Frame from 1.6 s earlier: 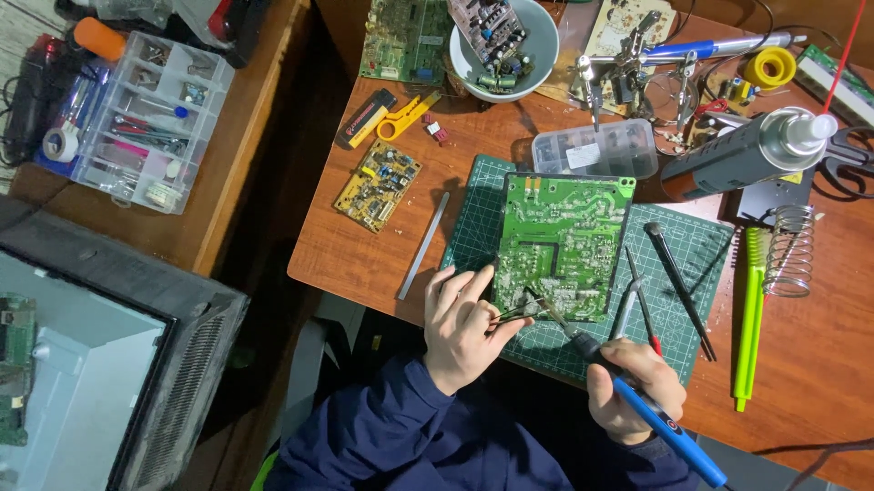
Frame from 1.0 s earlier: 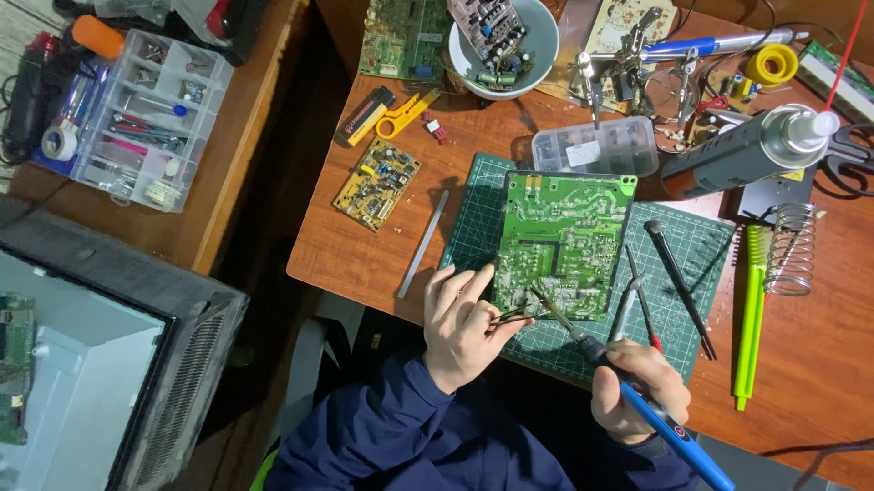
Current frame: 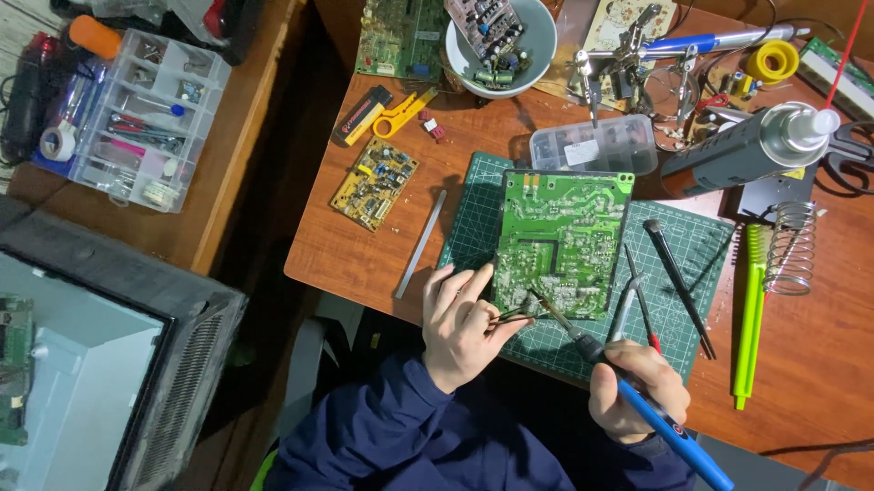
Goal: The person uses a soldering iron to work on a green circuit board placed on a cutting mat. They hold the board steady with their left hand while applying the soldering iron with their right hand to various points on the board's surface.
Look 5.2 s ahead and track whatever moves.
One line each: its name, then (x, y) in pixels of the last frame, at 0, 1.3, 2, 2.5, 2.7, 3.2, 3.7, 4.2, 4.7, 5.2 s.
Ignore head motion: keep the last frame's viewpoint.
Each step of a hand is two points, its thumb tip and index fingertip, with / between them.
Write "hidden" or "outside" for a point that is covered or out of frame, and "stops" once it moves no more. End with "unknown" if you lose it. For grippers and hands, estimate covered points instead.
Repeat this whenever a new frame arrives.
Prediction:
blue-handled soldering iron: (634, 394) (632, 391) (638, 392) (621, 385) (619, 384) (622, 389) (624, 386) (616, 381) stops
bent piece of thin dark wire: (508, 318) (507, 317) (503, 302) stops
right hand: (605, 370)/(616, 355) (602, 369)/(616, 352) (610, 367)/(621, 353) (588, 359)/(603, 348) (587, 360)/(602, 349) (591, 363)/(608, 352) (596, 361)/(612, 349) (581, 361)/(603, 346) stops

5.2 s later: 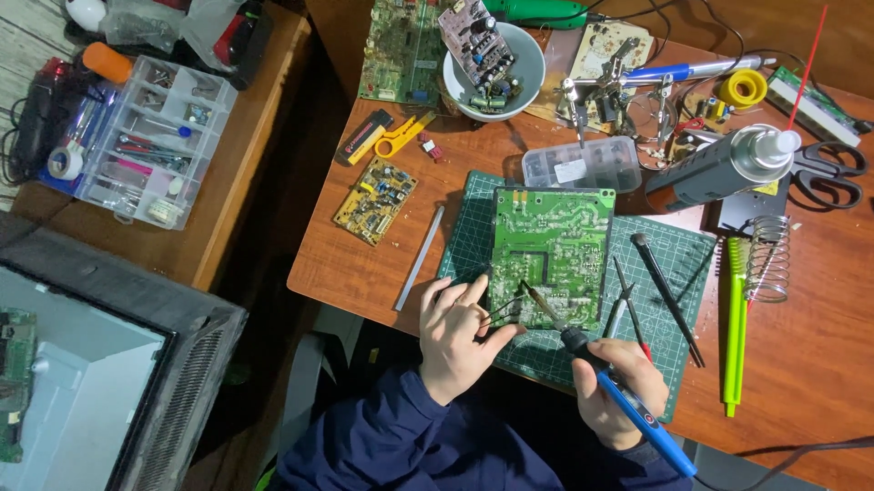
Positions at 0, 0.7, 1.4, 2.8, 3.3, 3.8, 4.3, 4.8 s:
blue-handled soldering iron: (609, 382) (613, 384) (618, 385) (622, 387) (617, 393) (633, 394) (638, 384) (642, 406)
left hand: (519, 323)/(480, 326) (521, 323)/(477, 335) (523, 325)/(477, 335) (522, 326)/(486, 288) (518, 326)/(483, 313) (520, 328)/(488, 307) (519, 324)/(478, 337) (522, 324)/(477, 339)
right hand: (579, 363)/(597, 350) (582, 366)/(601, 350) (589, 364)/(606, 350) (594, 367)/(609, 353) (589, 375)/(603, 359) (610, 371)/(623, 358) (617, 363)/(633, 351) (625, 378)/(632, 372)

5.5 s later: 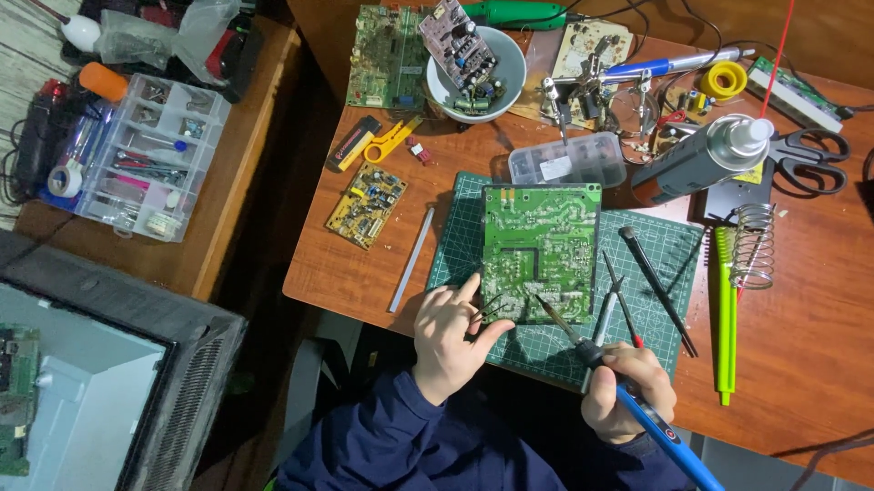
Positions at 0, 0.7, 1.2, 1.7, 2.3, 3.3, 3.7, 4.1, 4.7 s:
bent piece of thin dark wire: (488, 308) (488, 308) (487, 309) (487, 310) (486, 325) stops

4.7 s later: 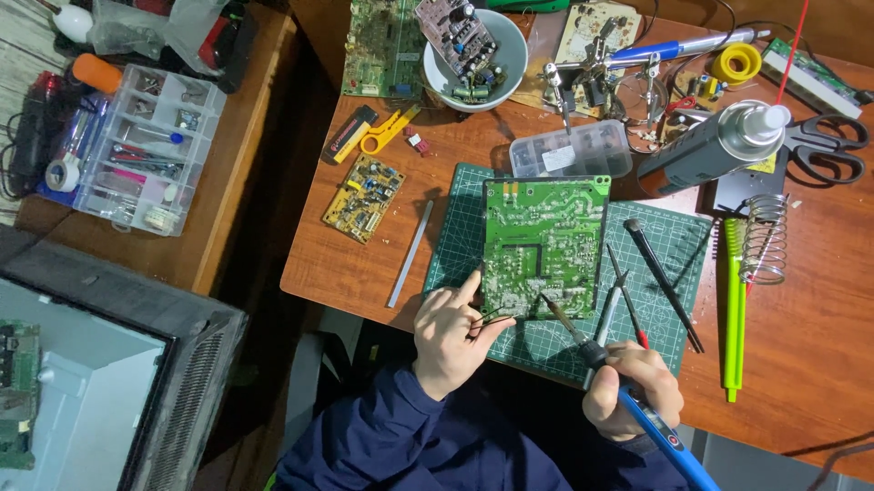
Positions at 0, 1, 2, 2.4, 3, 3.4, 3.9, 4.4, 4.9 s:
blue-handled soldering iron: (628, 396) (640, 396) (649, 395) (651, 396) (642, 402) (630, 401) stops
right hand: (611, 372)/(617, 367) (624, 365)/(630, 362) (633, 362)/(636, 364) (638, 366)/(644, 368) (629, 374)/(632, 373) (610, 374)/(615, 368) stops

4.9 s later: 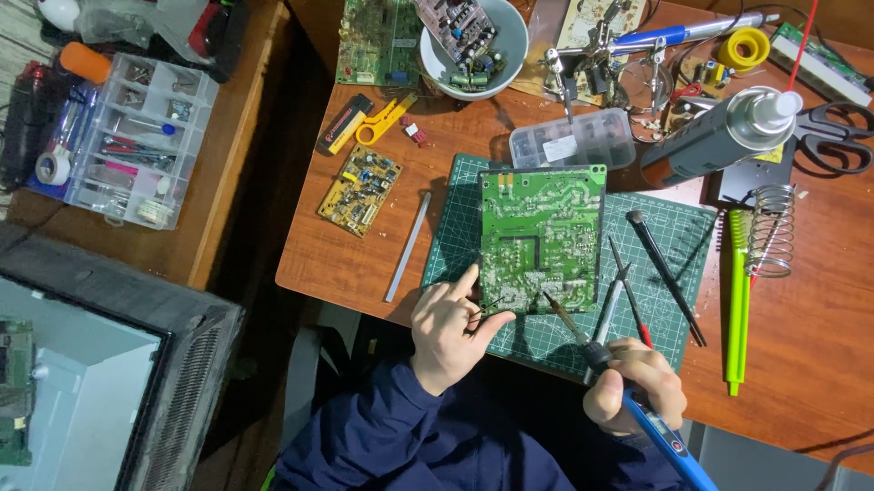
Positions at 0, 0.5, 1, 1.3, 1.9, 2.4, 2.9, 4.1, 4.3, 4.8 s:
right hand: (612, 372)/(615, 366) (612, 373)/(615, 367) (613, 373)/(616, 366) (615, 374)/(620, 367) (619, 381)/(621, 379) (618, 379)/(619, 377) (597, 371)/(604, 364) (609, 373)/(612, 366) (612, 376)/(616, 371) (593, 375)/(601, 367)

